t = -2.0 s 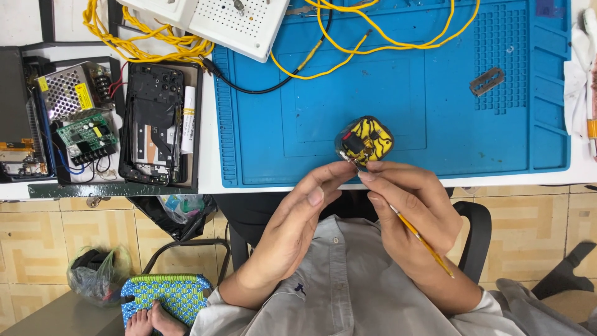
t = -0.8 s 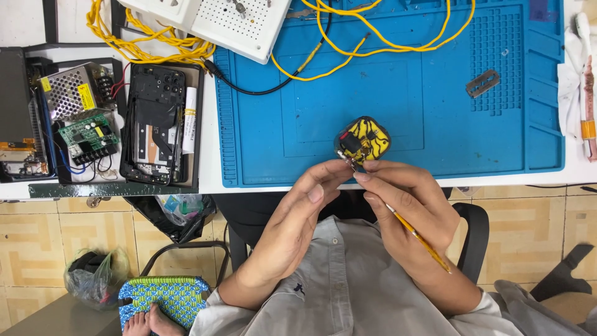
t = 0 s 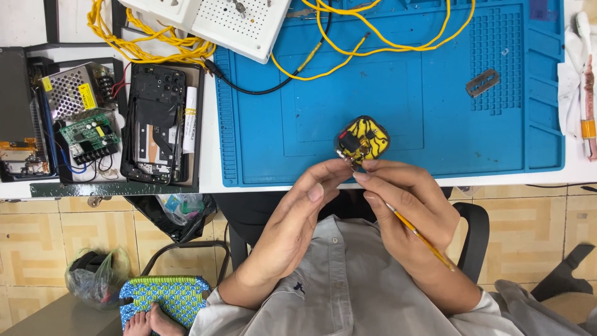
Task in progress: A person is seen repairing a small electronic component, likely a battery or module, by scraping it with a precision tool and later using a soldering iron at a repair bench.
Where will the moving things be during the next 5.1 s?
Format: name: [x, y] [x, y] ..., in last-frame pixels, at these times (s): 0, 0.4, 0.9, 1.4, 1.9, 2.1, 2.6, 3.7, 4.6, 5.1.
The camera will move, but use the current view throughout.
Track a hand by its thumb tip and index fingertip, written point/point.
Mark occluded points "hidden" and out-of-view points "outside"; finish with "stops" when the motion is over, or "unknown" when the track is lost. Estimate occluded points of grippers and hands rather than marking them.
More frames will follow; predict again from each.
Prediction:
yellow and black taped battery module: [362, 141] [363, 141] [365, 143] [364, 143] [341, 156] [338, 153] [325, 139] [328, 117] [340, 99] [342, 93]
scalpel with orange handle: [407, 223] [411, 221] [460, 200] [472, 197] [458, 195] [442, 195] [442, 189] [455, 118] [449, 135] [433, 143]
left hand: [318, 186]/[348, 164] [318, 186]/[347, 164] [350, 192]/[323, 127] [372, 173]/[360, 99] [346, 164]/[337, 100] [348, 163]/[345, 99] [343, 150]/[353, 112] [325, 99]/[342, 92] [296, 105]/[295, 105] [321, 100]/[311, 108]
right hand: [372, 190]/[364, 177] [373, 192]/[364, 177] [444, 185]/[427, 163] [457, 177]/[436, 153] [435, 175]/[421, 154] [415, 175]/[408, 157] [408, 164]/[400, 156] [434, 102]/[412, 90] [440, 112]/[425, 87] [416, 128]/[402, 115]

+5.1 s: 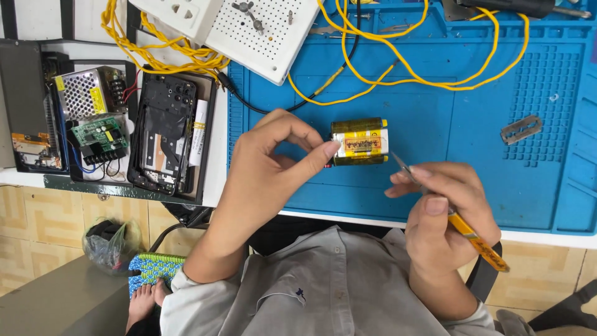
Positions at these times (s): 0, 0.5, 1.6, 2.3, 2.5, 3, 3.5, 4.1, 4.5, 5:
scalpel with orange handle: [451, 215] [427, 217] [375, 226] [369, 229] [369, 229] [375, 227] [383, 219] stops
left hand: [335, 146]/[323, 154] [326, 143]/[322, 151] [329, 163]/[327, 162] stops
right hand: [435, 196]/[422, 172] [403, 198]/[392, 179] [360, 211]/[355, 191] [353, 213]/[349, 192] [353, 212]/[350, 191] [358, 209]/[353, 192] [363, 203]/[355, 188] stops

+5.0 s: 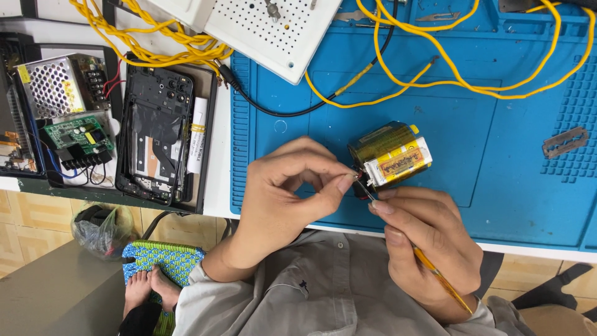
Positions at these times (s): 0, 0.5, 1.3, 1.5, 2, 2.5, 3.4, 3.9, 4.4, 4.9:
scalpel with orange handle: [415, 249] [413, 251] [409, 252] [407, 252] [408, 254] [405, 254] stops
right hand: [393, 229]/[382, 208] [390, 231]/[380, 210] [385, 230]/[379, 210] [385, 229]/[379, 209] [385, 232]/[380, 210] stops

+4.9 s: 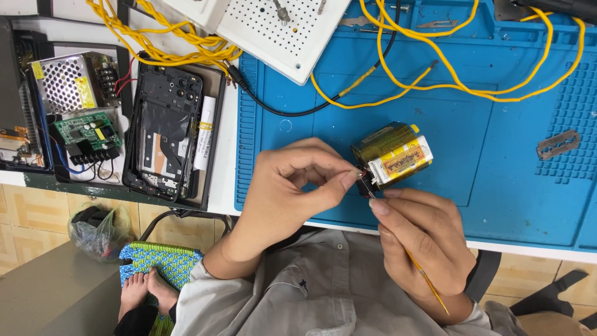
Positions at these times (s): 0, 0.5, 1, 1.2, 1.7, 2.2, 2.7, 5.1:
yellow and black taped battery module: [391, 157] [392, 157] [391, 157] [392, 159] [387, 172] [380, 178] [380, 178] [513, 318]
scalpel with orange handle: [405, 248] [409, 249] [439, 253] [455, 254] [469, 268] [472, 254] [446, 262] hidden
left hand: [355, 176]/[355, 177] [356, 176]/[356, 177] [354, 173]/[354, 174] [366, 181]/[356, 178] [348, 162]/[345, 163] [295, 285]/[316, 279] outside unknown
right hand: [384, 228]/[379, 207] [388, 229]/[382, 208] [422, 238]/[409, 214] [448, 243]/[433, 213] [460, 239]/[440, 215] [484, 233]/[442, 202] [452, 240]/[409, 211] [439, 278]/[590, 325]

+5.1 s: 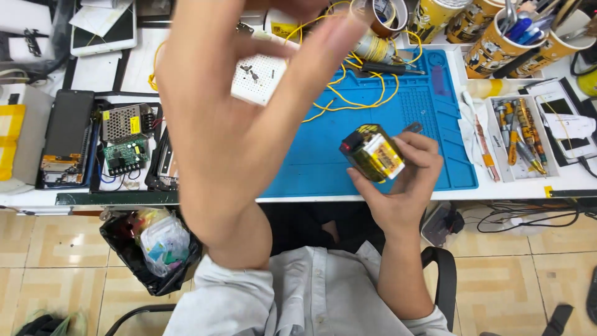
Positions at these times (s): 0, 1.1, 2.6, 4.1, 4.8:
yellow and black taped battery module: [372, 154] [346, 261] [353, 263] [352, 247] [360, 220]
left hand: [331, 86]/[302, 21] [355, 287]/[318, 208] [347, 278]/[345, 230] [354, 270]/[346, 214] [352, 242]/[341, 204]
right hand: [350, 170]/[400, 147] [342, 277]/[364, 254] [370, 282]/[363, 219] [362, 258]/[358, 208] [360, 232]/[370, 192]

